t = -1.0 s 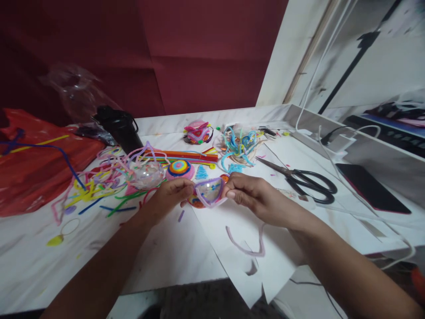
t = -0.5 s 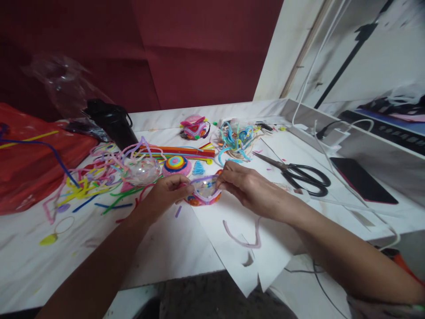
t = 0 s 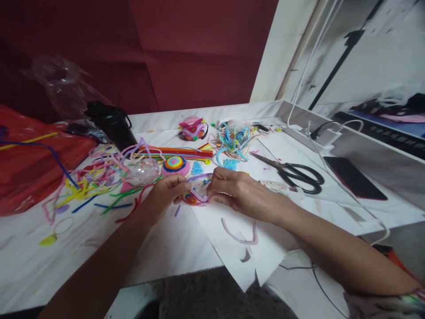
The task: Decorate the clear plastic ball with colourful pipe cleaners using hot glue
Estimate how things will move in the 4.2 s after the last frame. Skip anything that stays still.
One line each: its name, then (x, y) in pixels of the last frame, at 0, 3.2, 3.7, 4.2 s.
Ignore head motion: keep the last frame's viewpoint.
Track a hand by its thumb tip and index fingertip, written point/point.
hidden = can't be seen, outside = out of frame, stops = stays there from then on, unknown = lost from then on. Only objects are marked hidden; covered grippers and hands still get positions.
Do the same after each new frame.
white hot glue gun: (276, 186) hidden (286, 180) (259, 171)
purple and pink pipe cleaner triangle: (200, 187) (194, 182) (195, 181) (190, 173)
left hand: (192, 184)/(185, 191) (184, 185)/(178, 191) (186, 184)/(182, 190) (178, 179)/(179, 179)

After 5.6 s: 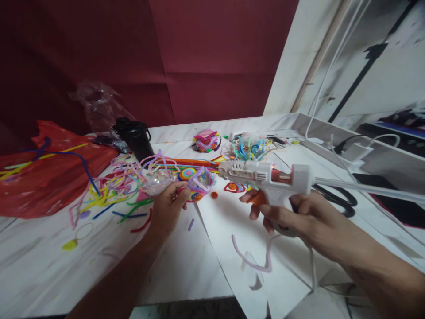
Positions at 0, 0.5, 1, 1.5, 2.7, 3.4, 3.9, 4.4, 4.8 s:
white hot glue gun: (274, 184) (243, 192) (238, 191) (238, 191) (242, 194) (252, 198) (254, 199) (256, 200) (257, 201)
purple and pink pipe cleaner triangle: (199, 181) (192, 174) (195, 175) (196, 176) (197, 180) (198, 182) (196, 181) stops
left hand: (188, 189)/(189, 187) (181, 185)/(182, 182) (184, 186)/(185, 185) (185, 186)/(187, 185) (187, 187)/(189, 186) (187, 187)/(188, 188) (188, 186)/(187, 186) (186, 185)/(186, 189) (185, 185)/(185, 190)
right hand: (258, 212)/(258, 224) (238, 219)/(245, 231) (238, 212)/(239, 224) (241, 212)/(241, 223) (243, 214)/(243, 224) (251, 218)/(247, 223) (252, 218)/(248, 225) (255, 221)/(250, 227) (257, 221)/(252, 227)

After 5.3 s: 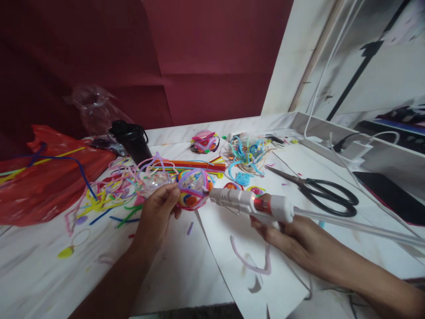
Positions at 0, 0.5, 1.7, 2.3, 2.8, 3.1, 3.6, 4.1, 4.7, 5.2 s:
white hot glue gun: (257, 206) (258, 209) (254, 196) (249, 190) (249, 189) (252, 193) (250, 191) (249, 192) (278, 172) (267, 183)

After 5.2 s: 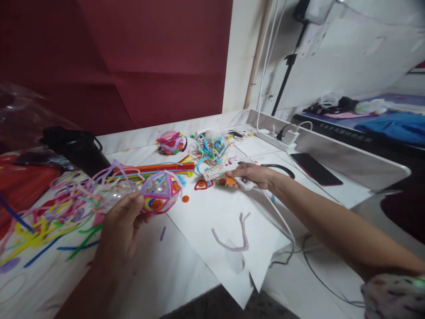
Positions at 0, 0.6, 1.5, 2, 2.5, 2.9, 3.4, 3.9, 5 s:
white hot glue gun: (229, 175) (229, 184) (226, 201) stops
purple and pink pipe cleaner triangle: (157, 186) (160, 189) (162, 191) (164, 195) (163, 194) (166, 195) (166, 198) (164, 199) (161, 198)
clear plastic ball with pipe cleaner spiral eyes: (161, 192) (161, 192) (161, 192) (161, 192) (161, 192) (161, 192) (161, 192) (161, 192) (158, 207)
left hand: (149, 196)/(146, 199) (151, 197)/(151, 203) (155, 199)/(157, 204) (156, 199)/(156, 204) (155, 199)/(157, 208) (154, 199)/(157, 207) (156, 200)/(156, 209) (156, 202)/(153, 211) (159, 206)/(153, 210)
right hand: (223, 175)/(231, 182) (222, 181)/(228, 184) (169, 192)/(183, 190) (168, 197)/(184, 197) (180, 206)/(173, 213) (174, 203)/(184, 209) (176, 208)/(183, 211) (176, 210)/(181, 212) (173, 207)/(181, 210)

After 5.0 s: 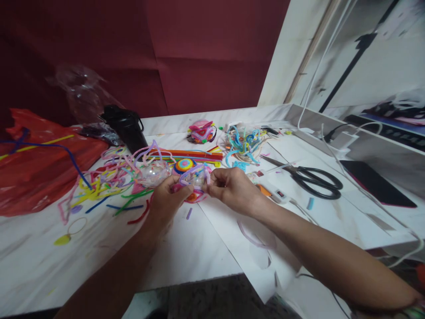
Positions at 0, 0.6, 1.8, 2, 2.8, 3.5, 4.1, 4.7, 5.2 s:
purple and pink pipe cleaner triangle: (196, 179) (196, 180) (198, 191) (198, 190) (195, 190) (193, 190) (192, 191) (198, 192) (199, 192)
clear plastic ball with pipe cleaner spiral eyes: (196, 185) (196, 186) (201, 201) stops
left hand: (193, 186)/(186, 189) (192, 186)/(186, 190) (194, 189)/(189, 178) (197, 195)/(189, 181) unknown
right hand: (206, 188)/(215, 193) (208, 185)/(213, 192) (207, 195)/(213, 198) (205, 195)/(213, 199) (204, 190)/(204, 192) (201, 192)/(201, 196) (207, 187)/(200, 194) (212, 184)/(210, 187) (216, 185)/(215, 187)

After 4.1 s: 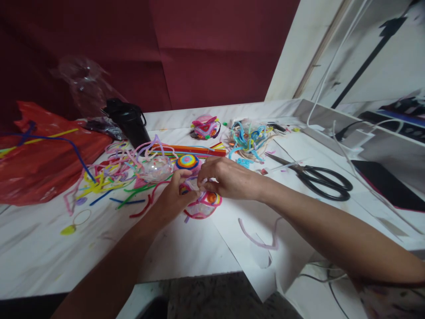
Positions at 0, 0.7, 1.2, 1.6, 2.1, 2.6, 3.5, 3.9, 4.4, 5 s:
purple and pink pipe cleaner triangle: (193, 187) (199, 189) (200, 188) (200, 189) (200, 189) (200, 189) (203, 191) (204, 189) (208, 187) (210, 187)
clear plastic ball with pipe cleaner spiral eyes: (202, 198) (203, 198) (203, 198) (203, 199) (203, 199) (204, 200) (206, 199) (207, 196) (211, 195) (212, 195)
right hand: (208, 184)/(201, 190) (213, 181)/(211, 183) (217, 183)/(216, 184) (216, 183)/(215, 182) (217, 185)/(215, 182) (216, 188)/(210, 180) (218, 189)/(217, 173) (219, 187)/(220, 171) (223, 187)/(226, 171) (222, 186)/(227, 172)

